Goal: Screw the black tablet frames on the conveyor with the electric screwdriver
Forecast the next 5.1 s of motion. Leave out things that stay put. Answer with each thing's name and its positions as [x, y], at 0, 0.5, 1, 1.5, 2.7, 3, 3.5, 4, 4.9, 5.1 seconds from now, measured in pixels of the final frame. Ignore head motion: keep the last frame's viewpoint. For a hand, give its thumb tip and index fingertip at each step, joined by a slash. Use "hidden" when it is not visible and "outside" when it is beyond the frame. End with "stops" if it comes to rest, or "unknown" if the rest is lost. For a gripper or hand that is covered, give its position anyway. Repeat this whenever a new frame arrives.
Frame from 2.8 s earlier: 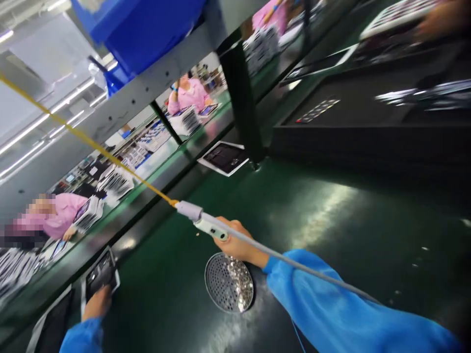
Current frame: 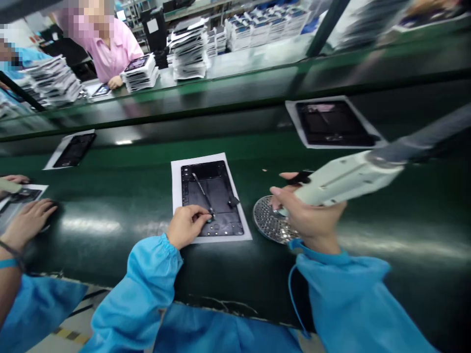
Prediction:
white electric screwdriver: [342, 180] [341, 179] [343, 181] [310, 182] [302, 176] [354, 180] [322, 176] [318, 177] [251, 182] [245, 186]
black tablet frame on white sheet: [210, 198] [208, 198] [208, 197] [212, 185] stops
left hand: [206, 217]/[208, 217] [209, 227]/[209, 226] [206, 231]/[208, 230] [215, 219]/[221, 218] [219, 220]/[222, 216] [218, 218]/[217, 211] [215, 219]/[216, 213] [215, 219]/[215, 214] [219, 225]/[220, 214] [221, 226]/[222, 215]
right hand: [268, 187]/[279, 179] [269, 187]/[280, 181] [269, 185]/[283, 182] [244, 191]/[254, 185] [241, 188]/[250, 181] [277, 188]/[292, 184] [263, 186]/[273, 181] [261, 186]/[271, 182] [212, 193]/[218, 188] [208, 197]/[215, 190]

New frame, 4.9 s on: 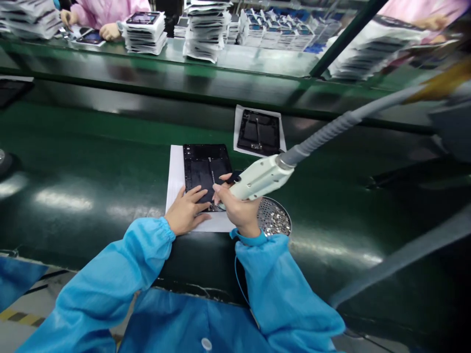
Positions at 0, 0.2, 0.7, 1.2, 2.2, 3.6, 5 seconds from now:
white electric screwdriver: [259, 179] [251, 182] [253, 186] [255, 185] [360, 187] [399, 198] [335, 186]
black tablet frame on white sheet: [208, 175] [201, 175] [196, 175] [195, 176] [199, 181] [225, 182] [148, 112]
left hand: [209, 216]/[211, 206] [211, 217]/[212, 207] [212, 218]/[214, 208] [212, 217]/[214, 207] [207, 214]/[211, 208] [176, 195]/[156, 177] [120, 129]/[112, 126]
right hand: [216, 184]/[222, 179] [210, 187]/[217, 181] [209, 191]/[215, 187] [209, 191]/[217, 187] [281, 186]/[298, 179] [326, 191]/[328, 202] [310, 184]/[308, 191]

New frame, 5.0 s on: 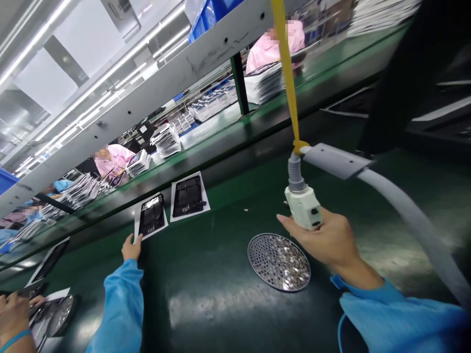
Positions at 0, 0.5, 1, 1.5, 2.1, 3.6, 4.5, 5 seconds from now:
white electric screwdriver: [303, 206] [304, 206] [295, 209] [281, 209] [315, 208] [283, 215] [289, 215] [289, 215]
black tablet frame on white sheet: [152, 216] [146, 216] [106, 248] stops
black tablet frame on white sheet: [188, 196] [188, 196] [182, 198] [189, 193] [215, 249] [204, 252] stops
left hand: [141, 234]/[136, 235] [161, 232]/[159, 228] [176, 224]/[179, 223] [182, 214]/[185, 213] [243, 297]/[245, 294] [220, 277]/[220, 273] [226, 284]/[230, 280] [227, 284]/[230, 283]
right hand: [280, 216]/[292, 218] [278, 216]/[281, 205] [273, 219]/[282, 220] [272, 215]/[271, 209] [279, 219]/[298, 230] [251, 230]/[255, 223] stops

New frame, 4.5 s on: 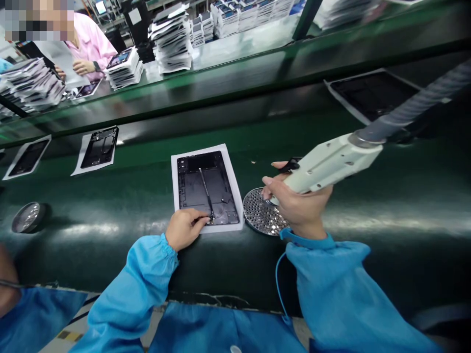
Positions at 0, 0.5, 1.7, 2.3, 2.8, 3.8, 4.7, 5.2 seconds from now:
white electric screwdriver: [327, 165] [329, 164] [272, 175] [242, 185] [258, 182] [306, 162] [318, 162] [232, 181]
black tablet frame on white sheet: [207, 188] [207, 189] [209, 182] [210, 183] [211, 183] [210, 183] stops
left hand: [206, 218]/[210, 216] [206, 218]/[208, 217] [211, 219]/[216, 217] [213, 221]/[220, 219] [213, 221]/[220, 219] [210, 218]/[217, 217] [212, 217]/[212, 208] [211, 225]/[215, 212]
right hand: [263, 177]/[274, 168] [264, 177]/[274, 168] [222, 189]/[227, 181] [206, 197]/[213, 188] [213, 194]/[218, 186] [251, 177]/[260, 167] [250, 177]/[260, 167] [198, 196]/[203, 186]

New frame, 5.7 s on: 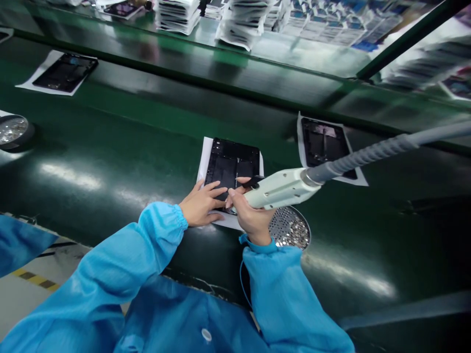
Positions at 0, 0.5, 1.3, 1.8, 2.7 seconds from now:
white electric screwdriver: [280, 189] [334, 191] [295, 194] [361, 196] [418, 217]
left hand: [220, 218]/[228, 206] [221, 218]/[227, 202] [222, 214]/[227, 205] [219, 218]/[224, 207] [208, 183]/[206, 177]
right hand: [229, 189]/[236, 179] [258, 186]/[272, 178] [240, 191]/[247, 181] [280, 190]/[285, 183] [352, 202]/[361, 201]

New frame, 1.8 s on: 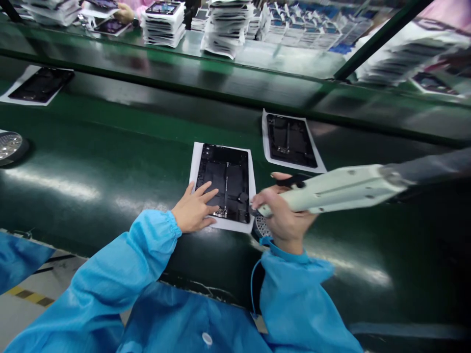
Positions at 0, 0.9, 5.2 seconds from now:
white electric screwdriver: [335, 190] [396, 207] hidden
black tablet frame on white sheet: [224, 182] [232, 183] [174, 181]
left hand: [214, 220]/[218, 209] [200, 187]/[198, 181] [129, 184]/[124, 178]
right hand: [265, 190]/[269, 182] [336, 196]/[345, 195] unknown

